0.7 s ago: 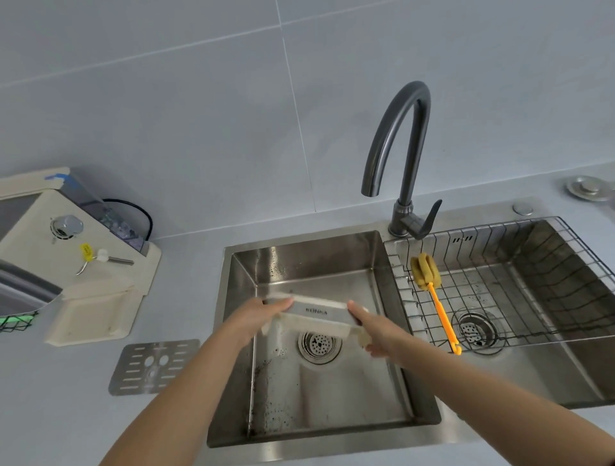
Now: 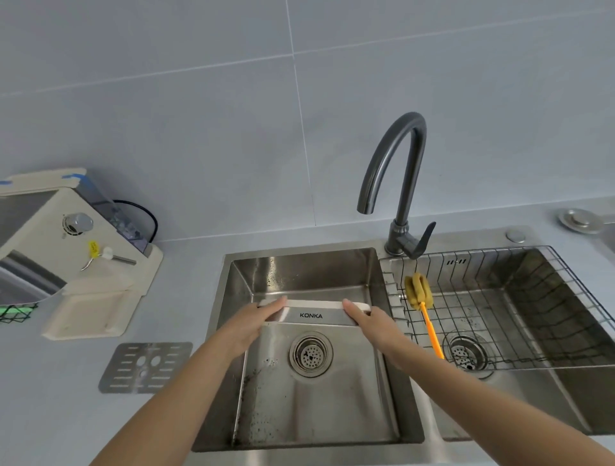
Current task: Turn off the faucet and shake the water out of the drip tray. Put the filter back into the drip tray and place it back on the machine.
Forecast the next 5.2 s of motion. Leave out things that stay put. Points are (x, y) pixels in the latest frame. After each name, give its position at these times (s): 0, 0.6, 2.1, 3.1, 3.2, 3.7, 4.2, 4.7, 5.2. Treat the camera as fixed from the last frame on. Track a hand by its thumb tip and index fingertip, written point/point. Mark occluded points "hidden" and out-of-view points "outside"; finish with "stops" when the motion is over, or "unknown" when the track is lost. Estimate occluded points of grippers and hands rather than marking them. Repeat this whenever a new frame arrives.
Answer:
cream plastic drip tray with red float: (313, 312) (292, 288) (126, 439) (130, 443) stops
slotted metal filter plate: (146, 367) (146, 367) (146, 367) (149, 368) (152, 368) (156, 369) (150, 368) (117, 405) (110, 439)
left hand: (291, 300)/(289, 315) (248, 297)/(243, 276) (54, 463)/(63, 438) (118, 391)/(135, 345) (121, 393)/(135, 345) (123, 396)/(138, 344) (114, 394)/(121, 343) (82, 415)/(77, 385) (76, 447)/(73, 412)
right hand: (342, 299)/(347, 319) (338, 281)/(345, 252) (141, 457)/(161, 413) (161, 390)/(176, 342) (162, 393)/(181, 344) (165, 395)/(187, 341) (169, 386)/(190, 333) (133, 422)/(167, 379) (122, 456)/(153, 412)

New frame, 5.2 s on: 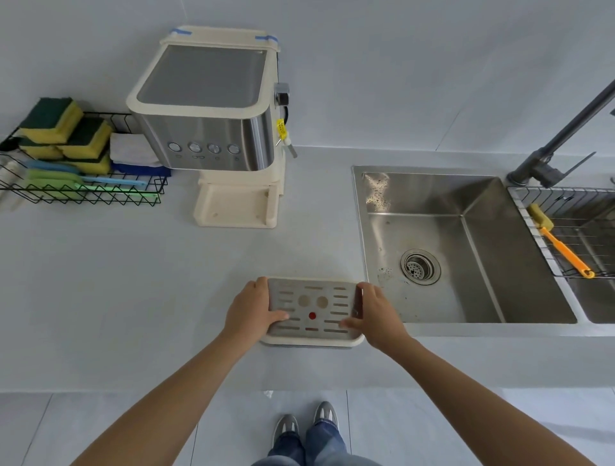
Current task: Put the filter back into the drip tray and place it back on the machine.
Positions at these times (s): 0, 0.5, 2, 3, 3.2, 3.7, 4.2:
cream plastic drip tray with red float: (312, 315) (311, 314) (272, 272) (243, 227) (244, 226) (246, 219) (244, 216)
slotted metal filter plate: (312, 308) (311, 310) (271, 265) (234, 215) (236, 214) (239, 209) (237, 207)
left hand: (289, 311)/(269, 285) (287, 311)/(265, 284) (248, 270)/(230, 253) (215, 216)/(202, 203) (216, 216)/(201, 201) (216, 206)/(202, 201) (214, 200)/(206, 197)
right hand: (338, 319)/(352, 289) (338, 320)/(353, 287) (302, 271)/(303, 245) (252, 219)/(269, 205) (252, 220)/(269, 206) (256, 211)/(270, 206) (256, 210)/(273, 202)

